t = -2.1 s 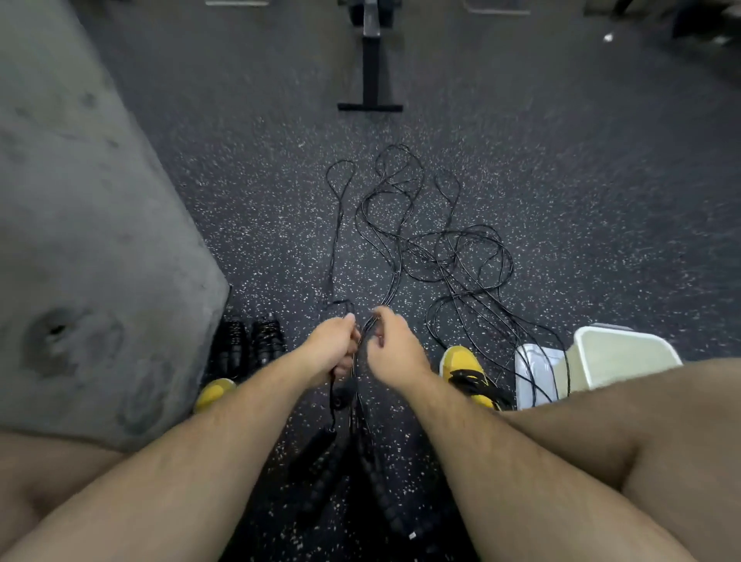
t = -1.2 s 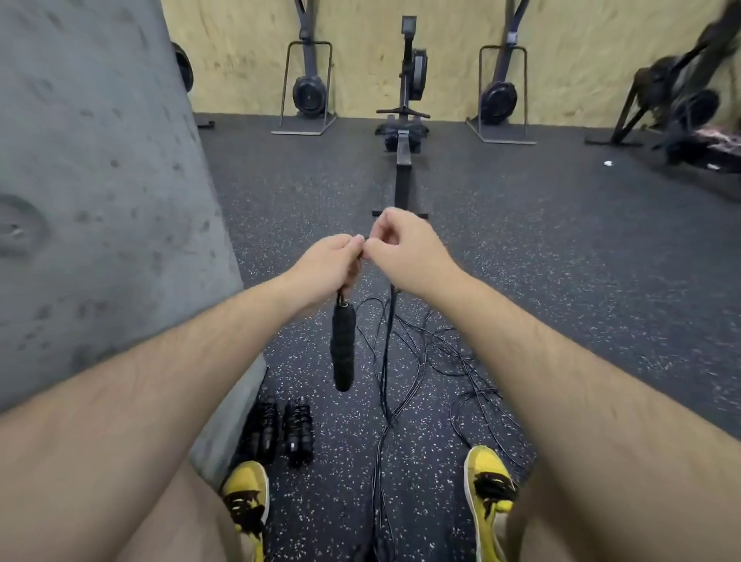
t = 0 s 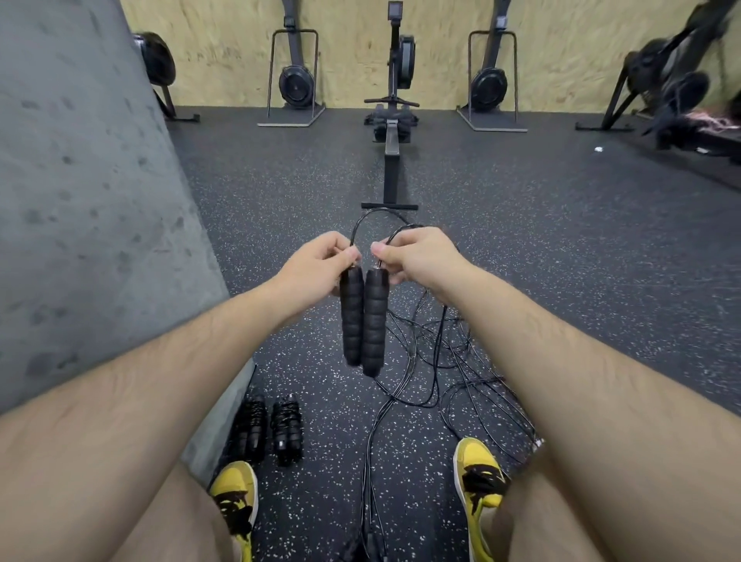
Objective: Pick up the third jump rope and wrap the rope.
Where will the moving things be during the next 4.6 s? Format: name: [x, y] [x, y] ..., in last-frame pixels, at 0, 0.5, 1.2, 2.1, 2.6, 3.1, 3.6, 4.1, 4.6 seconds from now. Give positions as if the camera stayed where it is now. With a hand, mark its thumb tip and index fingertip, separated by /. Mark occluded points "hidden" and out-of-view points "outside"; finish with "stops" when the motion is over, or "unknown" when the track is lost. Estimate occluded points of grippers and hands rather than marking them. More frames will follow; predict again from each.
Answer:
black jump rope with foam handles: [368, 313] [361, 317] [308, 325] [299, 323] [299, 320] [354, 274] [356, 278] [362, 278] [378, 285]
left hand: [358, 251]/[356, 262] [379, 245]/[381, 256] [329, 283]/[339, 279] [338, 283]/[333, 283] [324, 274]/[326, 282] [350, 263]/[336, 281] [301, 259]/[287, 277] [334, 265]/[313, 287] [383, 270]/[370, 296]
right hand: [371, 248]/[382, 262] [374, 263]/[368, 264] [352, 288]/[351, 284] [349, 267]/[350, 269] [346, 272]/[365, 279] [359, 277]/[374, 286] [423, 267]/[433, 278] [398, 262]/[420, 280] [375, 269]/[387, 285]

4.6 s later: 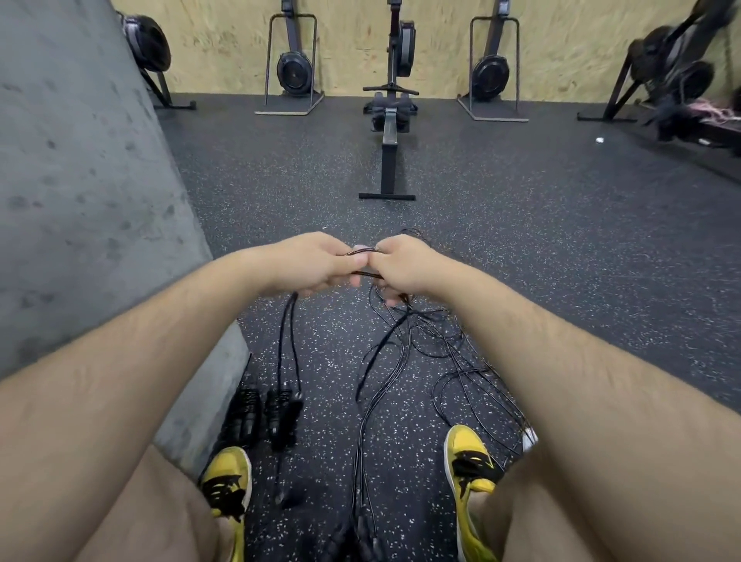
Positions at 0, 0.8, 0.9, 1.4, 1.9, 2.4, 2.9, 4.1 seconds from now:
black jump rope with foam handles: [365, 272] [375, 258] [386, 265] [364, 265] [361, 264] [365, 243] [353, 256] [373, 407]
left hand: [369, 257]/[356, 283] [358, 237]/[357, 269] [391, 242]/[385, 275] [319, 235]/[286, 258] [305, 224]/[293, 246] [323, 211]/[322, 227] [358, 236]/[346, 264] [373, 249]/[364, 274]
right hand: [363, 257]/[374, 273] [396, 205]/[402, 239] [378, 208]/[385, 244] [412, 243]/[440, 246] [421, 258]/[435, 265] [396, 316]/[396, 285] [353, 250]/[364, 279] [367, 263]/[365, 261]

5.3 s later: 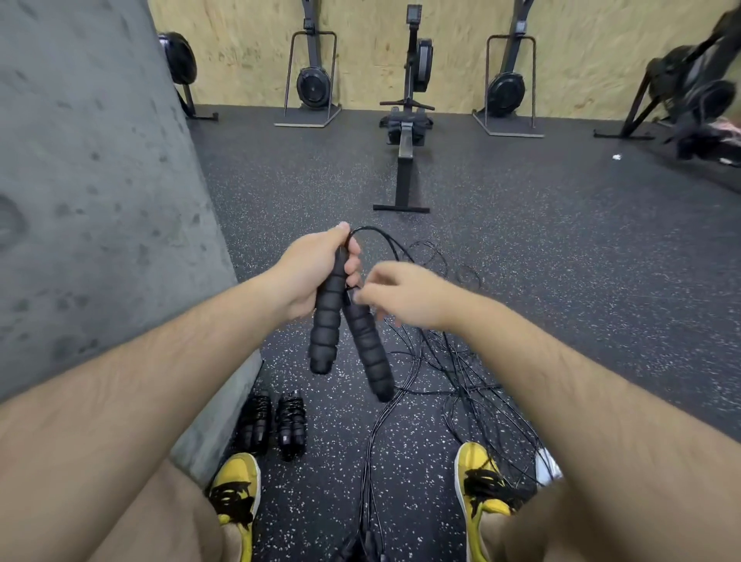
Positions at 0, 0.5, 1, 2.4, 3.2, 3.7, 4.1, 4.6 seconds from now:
black jump rope with foam handles: [342, 315] [348, 311] [361, 287] [350, 195] [325, 267] [344, 268] [355, 291] [334, 245]
left hand: [349, 226]/[358, 251] [352, 231]/[358, 247] [354, 236]/[361, 252] [348, 228]/[337, 182] [307, 287]/[316, 239] [352, 287]/[336, 250] [357, 316]/[350, 269] [335, 269]/[312, 236]
right hand: [358, 296]/[366, 295] [354, 268]/[359, 266] [334, 305]/[357, 271] [257, 328]/[272, 305] [349, 254]/[373, 278] [367, 258]/[383, 259] [399, 238]/[388, 241] [351, 291]/[360, 306]

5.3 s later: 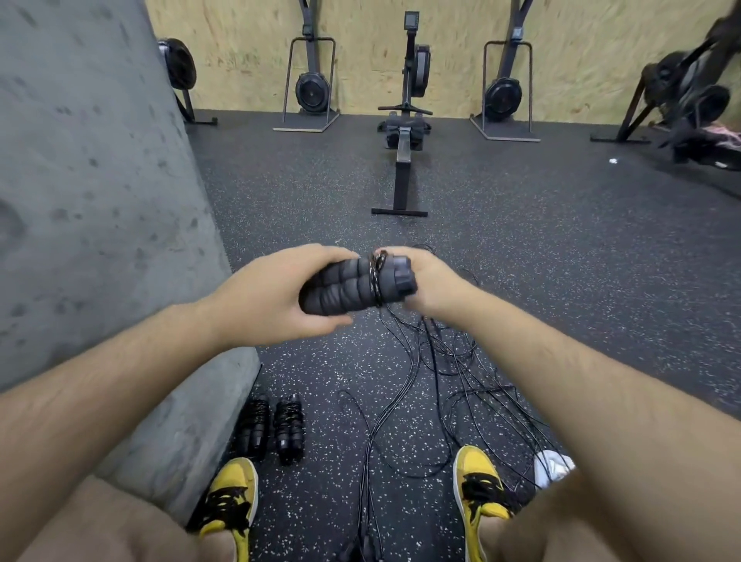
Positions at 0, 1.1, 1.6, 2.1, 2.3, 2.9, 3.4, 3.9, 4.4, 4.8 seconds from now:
black jump rope with foam handles: [353, 285] [336, 236] [351, 307] [329, 237] [328, 267] [358, 256] [360, 314] [346, 261] [367, 311] [349, 211]
left hand: [348, 322]/[360, 265] [331, 277]/[328, 230] [327, 324]/[345, 293] [305, 266]/[307, 237] [301, 287]/[311, 260] [335, 294]/[333, 243] [326, 330]/[332, 299] [322, 298]/[311, 255] [320, 343]/[332, 297] [351, 252]/[323, 239]
right hand: [376, 274]/[370, 286] [338, 286]/[336, 316] [363, 266]/[380, 264] [333, 306]/[352, 323] [352, 278]/[366, 285] [351, 301]/[357, 318] [353, 264]/[364, 268] [327, 354]/[337, 359] [346, 271]/[349, 274] [359, 242]/[350, 260]

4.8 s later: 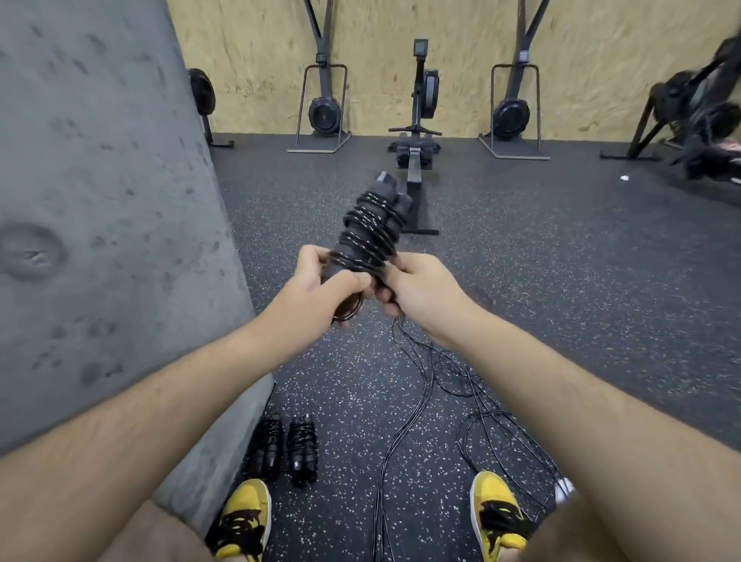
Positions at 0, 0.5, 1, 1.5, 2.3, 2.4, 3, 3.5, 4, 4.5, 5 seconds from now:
black jump rope with foam handles: [369, 238] [351, 235] [365, 242] [371, 221] [377, 227] [375, 226] [378, 227] [364, 221] [352, 232] [322, 262] [313, 286]
left hand: [372, 278]/[344, 264] [342, 237]/[326, 218] [344, 249]/[366, 218] [355, 238]/[373, 202] [381, 250]/[381, 206] [375, 246]/[377, 207] [372, 237]/[380, 205] [363, 224]/[371, 224] [346, 235]/[351, 241] [331, 285]/[313, 258] [299, 335]/[298, 289]
right hand: [378, 267]/[369, 284] [359, 263]/[375, 244] [387, 272]/[380, 259] [390, 249]/[384, 243] [402, 256]/[404, 264] [396, 259]/[397, 262] [389, 247]/[397, 265] [382, 245]/[382, 255] [366, 244]/[376, 259] [336, 278]/[343, 273] [274, 296]/[317, 291]

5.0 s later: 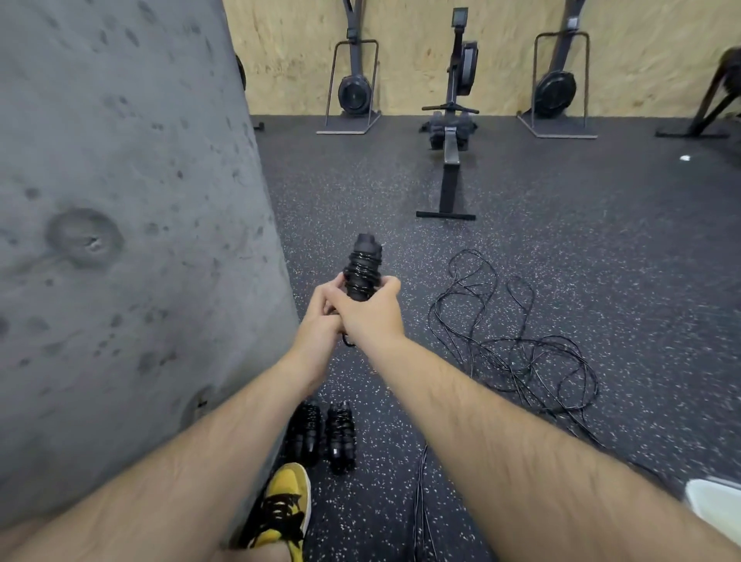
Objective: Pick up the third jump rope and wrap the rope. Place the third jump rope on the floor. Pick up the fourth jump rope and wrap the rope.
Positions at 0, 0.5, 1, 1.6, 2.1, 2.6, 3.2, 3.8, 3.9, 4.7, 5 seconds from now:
black jump rope with foam handles: [362, 276] [365, 358] [371, 413] [368, 439] stops
black jump rope with foam handles: [420, 510] [420, 510] [420, 510] [420, 510] [446, 523] [461, 503] [443, 475] [454, 492] [459, 498] [540, 463] [492, 447]
left hand: [351, 329]/[349, 279] [352, 373]/[348, 354] [363, 420]/[362, 408] [401, 473]/[405, 478] outside/[403, 561] outside/[412, 554] [429, 525]/[432, 533] [427, 522]/[440, 541] [423, 505]/[439, 522] [484, 287]/[490, 303] [466, 309]/[473, 317]
right hand: [326, 287]/[369, 282] [353, 357]/[357, 361] [368, 417]/[374, 419] [416, 477]/[408, 474] outside [439, 529]/[438, 533] [433, 526]/[427, 520] [434, 454]/[427, 463] [435, 446]/[427, 449] [495, 305]/[477, 318] [455, 281]/[461, 301]

